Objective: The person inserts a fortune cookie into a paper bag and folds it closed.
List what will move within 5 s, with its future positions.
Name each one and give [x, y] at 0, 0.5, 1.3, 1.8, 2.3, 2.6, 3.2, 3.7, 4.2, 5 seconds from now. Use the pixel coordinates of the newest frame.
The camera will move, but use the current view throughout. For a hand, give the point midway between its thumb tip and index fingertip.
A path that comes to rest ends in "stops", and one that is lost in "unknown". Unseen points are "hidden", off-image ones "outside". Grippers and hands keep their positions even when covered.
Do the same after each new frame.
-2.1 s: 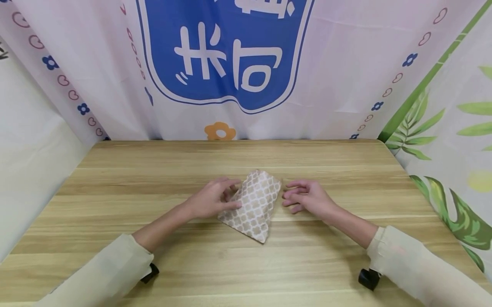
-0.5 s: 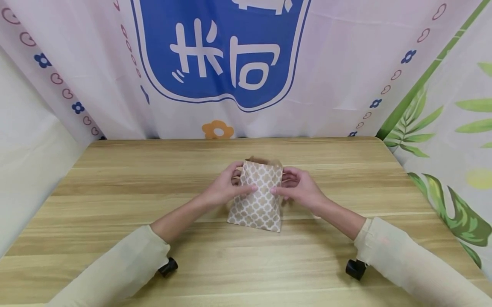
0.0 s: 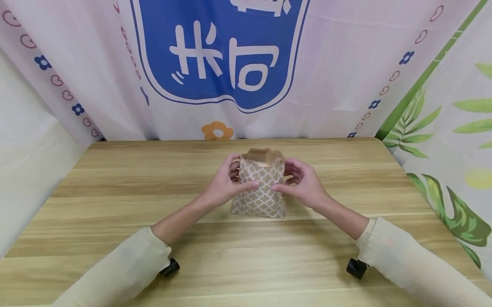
left hand: [246, 170] [246, 171] [244, 174] [245, 178] [248, 182] [248, 171] [250, 164] [248, 163] [246, 165] [242, 164]
right hand: [269, 176] [266, 173] [269, 171] [267, 176] [267, 180] [267, 170] [264, 165] [267, 163] [269, 164] [269, 166]

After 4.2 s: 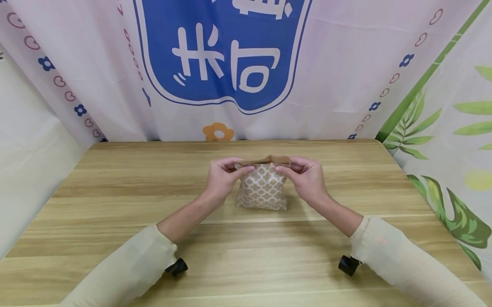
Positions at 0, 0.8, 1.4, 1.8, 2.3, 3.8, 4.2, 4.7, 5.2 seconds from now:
patterned paper bag: [262, 185] [262, 192] [263, 197] [264, 200] [264, 201] [261, 197] stops
left hand: [247, 166] [243, 165] [241, 168] [240, 171] [240, 174] [243, 171] [254, 170] [264, 170] [267, 170]
right hand: [270, 164] [270, 167] [271, 168] [272, 169] [275, 173] stops

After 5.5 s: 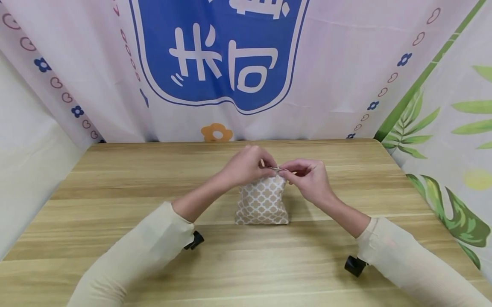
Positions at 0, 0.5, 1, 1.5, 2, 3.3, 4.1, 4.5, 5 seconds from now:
left hand: [269, 171] [269, 171] [261, 173] [249, 175] [242, 176] [246, 177] [261, 167] [275, 168] [270, 171]

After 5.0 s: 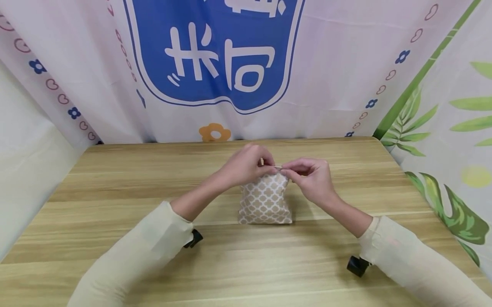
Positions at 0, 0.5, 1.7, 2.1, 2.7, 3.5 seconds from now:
patterned paper bag: [264, 196] [266, 196] [262, 206] [261, 209] [260, 210] hidden
left hand: [268, 170] [254, 172] [239, 178] [237, 181] [235, 181] unknown
right hand: [277, 170] [277, 169] [273, 177] [270, 180] [267, 182] unknown

